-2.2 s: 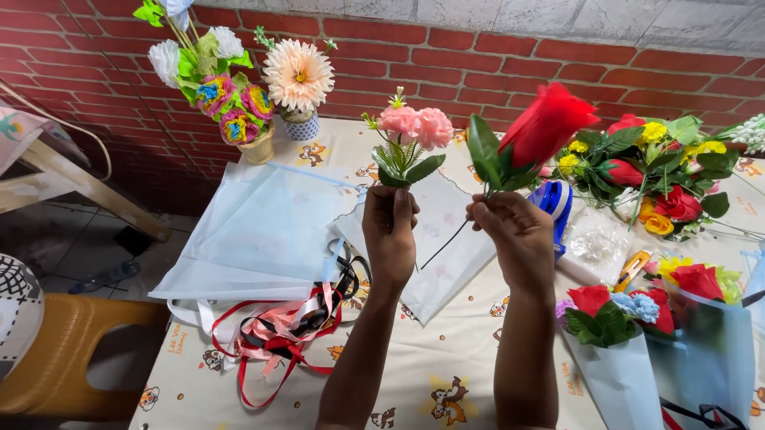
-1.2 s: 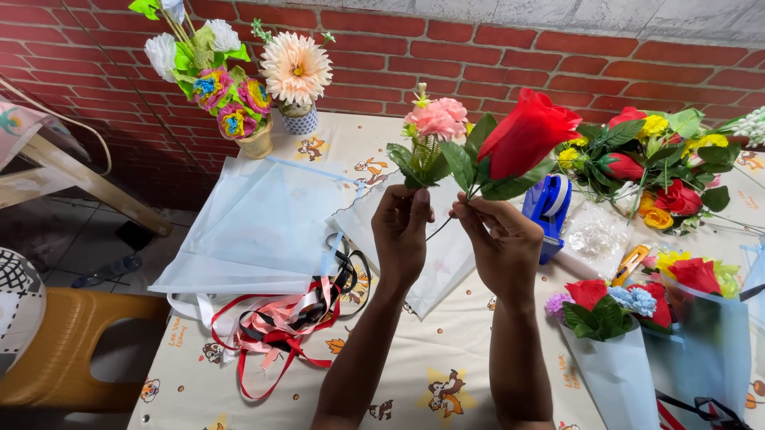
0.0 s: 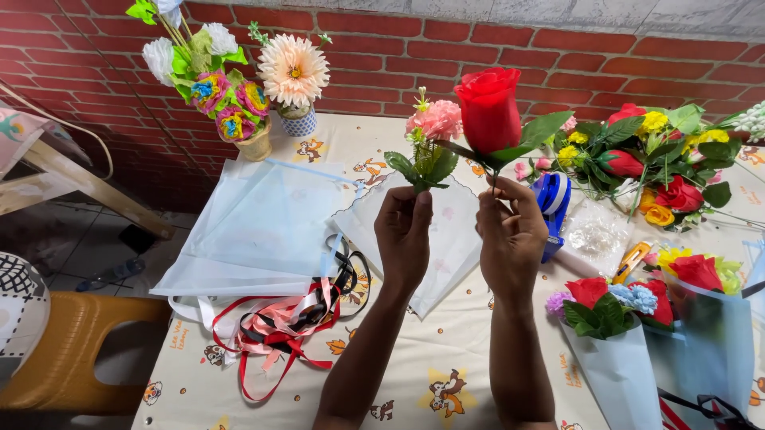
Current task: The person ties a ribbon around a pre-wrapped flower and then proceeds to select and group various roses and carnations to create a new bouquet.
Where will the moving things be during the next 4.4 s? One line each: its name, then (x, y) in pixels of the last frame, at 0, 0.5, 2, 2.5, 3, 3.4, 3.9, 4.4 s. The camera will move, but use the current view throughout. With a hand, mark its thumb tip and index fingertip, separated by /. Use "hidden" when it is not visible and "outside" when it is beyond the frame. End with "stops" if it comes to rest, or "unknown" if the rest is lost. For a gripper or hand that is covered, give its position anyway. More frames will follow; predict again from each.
red rose with leaves: (491, 122) (544, 148) (483, 163) (472, 162) (458, 165) (442, 166) (446, 157) (441, 162)
pink carnation sprig: (434, 129) (446, 140) (428, 137) (421, 139) (412, 144) (397, 150) (401, 137) (404, 139)
left hand: (424, 196)/(428, 198) (432, 200)/(434, 204) (442, 205)/(439, 208) (441, 208)/(439, 212) (443, 213)/(439, 209) (439, 218)/(434, 209) (427, 207)/(426, 198) (429, 214)/(431, 210)
right hand: (490, 195)/(490, 178) (532, 202)/(518, 194) (462, 217)/(464, 211) (457, 216)/(459, 209) (446, 219)/(450, 210) (442, 226)/(441, 220) (428, 232)/(426, 216) (428, 239)/(421, 236)

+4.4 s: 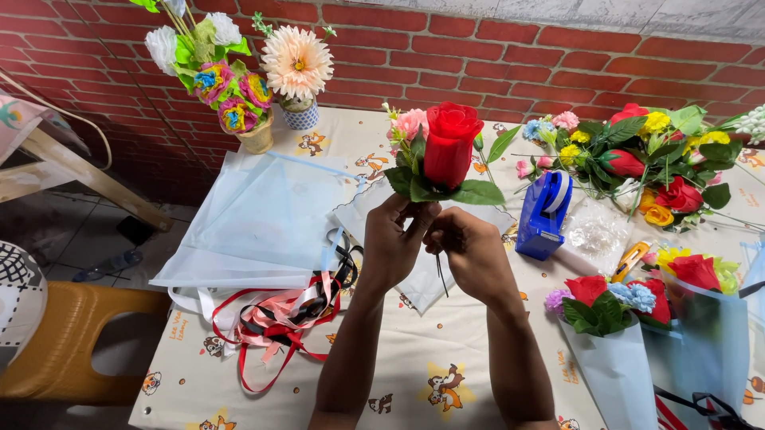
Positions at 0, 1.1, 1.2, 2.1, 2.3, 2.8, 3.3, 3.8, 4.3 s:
red rose with leaves: (447, 155) (413, 156) (419, 154) (434, 152) (427, 152) (398, 143) (413, 141) (407, 147) (409, 145)
pink carnation sprig: (410, 131) (366, 146) (371, 145) (383, 148) (373, 152) (345, 148) (359, 136) (365, 127) (368, 125)
left hand: (434, 207)/(436, 204) (429, 204)/(434, 210) (428, 205)/(436, 209) (428, 202)/(437, 202) (426, 204)/(432, 209) (413, 196)/(419, 192) (413, 195)/(417, 191) (406, 187)/(412, 191) (402, 188)/(408, 190)
right hand: (432, 233)/(425, 230) (433, 248)/(424, 239) (433, 249)/(421, 238) (431, 246)/(418, 233) (432, 243)/(420, 235) (426, 248)/(418, 239) (491, 151)/(491, 165) (555, 120)/(560, 105) (565, 132)/(573, 128)

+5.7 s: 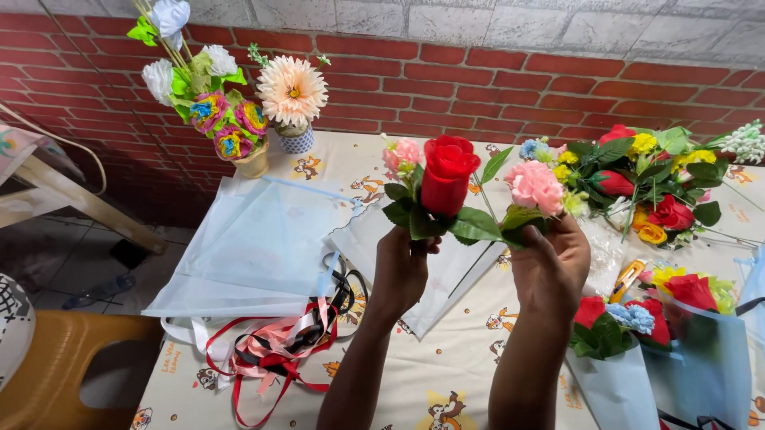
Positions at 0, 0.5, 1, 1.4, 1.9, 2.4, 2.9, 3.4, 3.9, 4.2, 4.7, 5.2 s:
red rose with leaves: (445, 184) (489, 196) (450, 181) (435, 177) (448, 180) (431, 174) (458, 186) (453, 190) (445, 194) (447, 189) (407, 174) (409, 172)
pink carnation sprig: (402, 160) (437, 177) (398, 173) (382, 177) (392, 175) (379, 175) (403, 179) (399, 194) (393, 206) (400, 199) (361, 192) (361, 192)
pink carnation sprig: (534, 193) (551, 190) (497, 159) (478, 152) (494, 156) (498, 162) (519, 169) (511, 173) (502, 177) (498, 173) (448, 150) (448, 145)
left hand: (422, 235)/(435, 238) (470, 256)/(470, 262) (441, 242)/(446, 246) (435, 235)/(439, 240) (429, 237)/(435, 242) (436, 235)/(442, 234) (447, 249)/(450, 250) (449, 254)/(449, 262) (449, 259)/(447, 259) (450, 252)/(453, 253) (430, 232)/(432, 226) (434, 231)/(435, 225)
right hand: (527, 225)/(541, 196) (511, 221)/(524, 201) (523, 213)/(527, 190) (445, 234)/(447, 222) (450, 229)/(458, 215) (466, 231)/(469, 231) (474, 239)/(474, 239) (465, 243)/(471, 248) (456, 245)/(465, 255) (458, 236)/(464, 246) (434, 256)/(434, 240) (435, 260)/(429, 262)

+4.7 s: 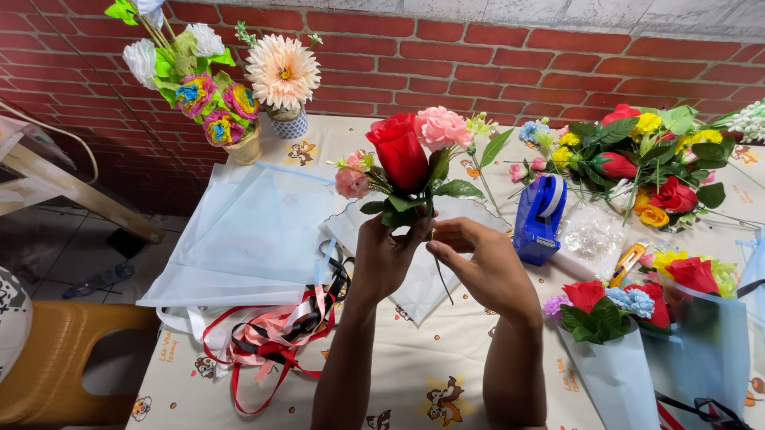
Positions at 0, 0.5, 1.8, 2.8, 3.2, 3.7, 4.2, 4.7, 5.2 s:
red rose with leaves: (403, 159) (405, 157) (469, 144) (530, 170) (554, 151) (533, 161) (498, 157) (482, 156) (425, 135)
pink carnation sprig: (355, 178) (355, 178) (412, 137) (528, 214) (512, 154) (487, 143) (448, 135) (430, 136) (376, 123)
pink carnation sprig: (445, 131) (448, 125) (518, 129) hidden hidden (547, 186) (551, 179) (533, 166) (479, 139)
left hand: (428, 219)/(430, 213) (431, 219)/(433, 212) (449, 225)/(460, 229) (441, 253)/(452, 272) (458, 236)/(467, 240) (459, 226)/(467, 247) (461, 225)/(460, 240) (451, 224)/(453, 238) (422, 215)/(420, 226)
right hand: (432, 244)/(432, 228) (433, 248)/(427, 250) (462, 224)/(449, 210) (445, 241)/(449, 234) (460, 221)/(463, 220) (458, 221)/(456, 218) (458, 220)/(451, 213) (538, 193)/(529, 206) (555, 231)/(561, 234)

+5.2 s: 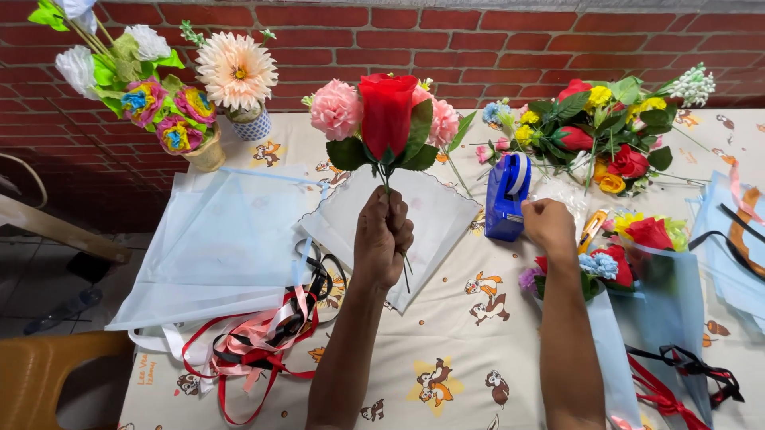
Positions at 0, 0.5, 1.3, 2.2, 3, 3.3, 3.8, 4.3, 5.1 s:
red rose with leaves: (386, 122) (394, 124) (408, 127) (546, 155) hidden hidden (560, 169) (515, 157) (528, 161)
pink carnation sprig: (336, 113) (345, 113) (356, 115) (511, 155) (526, 165) (538, 181) (530, 181) (540, 183) (548, 194)
pink carnation sprig: (439, 122) (448, 125) (461, 131) hidden hidden (486, 147) hidden hidden (488, 145)
left hand: (392, 202)/(391, 213) (397, 204)/(397, 215) (402, 210)/(405, 219) (445, 227)/(450, 234) (440, 228)/(444, 239) (439, 233)/(443, 240) (440, 228)/(445, 238) (443, 225)/(446, 237) (448, 225)/(443, 240)
right hand: (523, 206)/(528, 208) (520, 209)/(518, 214) (518, 232)/(519, 234) (463, 227)/(478, 216) (465, 221)/(492, 227) (461, 224)/(480, 222) (459, 229)/(482, 226) (459, 221)/(484, 230) (453, 216)/(476, 214)

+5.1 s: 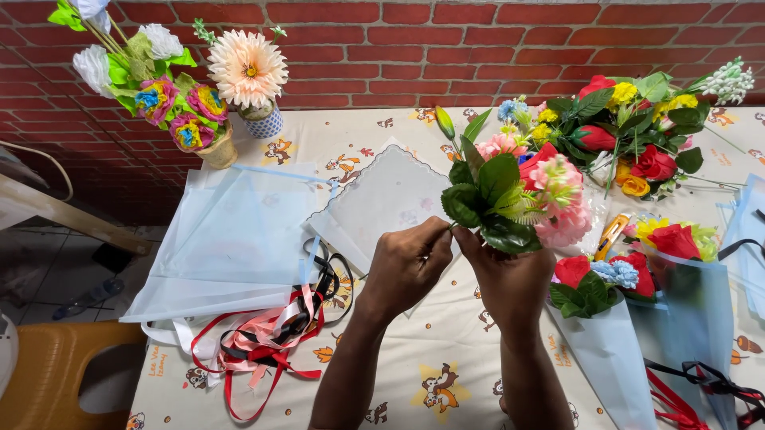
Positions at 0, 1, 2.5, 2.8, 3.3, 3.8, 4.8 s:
red rose with leaves: (538, 167) (580, 197) (624, 224) (629, 224) (599, 185) (511, 135) (513, 137)
pink carnation sprig: (559, 203) (539, 207) (582, 217) (593, 214) (557, 177) (536, 150) (538, 158)
pink carnation sprig: (496, 149) hidden hidden hidden hidden (464, 127) (473, 132)
left hand: (451, 233)/(447, 247) (451, 233)/(448, 263) (488, 254)/(469, 282) (494, 253)/(484, 273) (475, 245)/(482, 262) (445, 216)/(450, 210) (453, 210)/(452, 206)
right hand: (457, 224)/(482, 221) (453, 229)/(470, 215) (464, 216)/(470, 207) (458, 206)/(461, 201) (453, 210)/(458, 213) (460, 229)/(470, 224) (444, 211)/(450, 210)

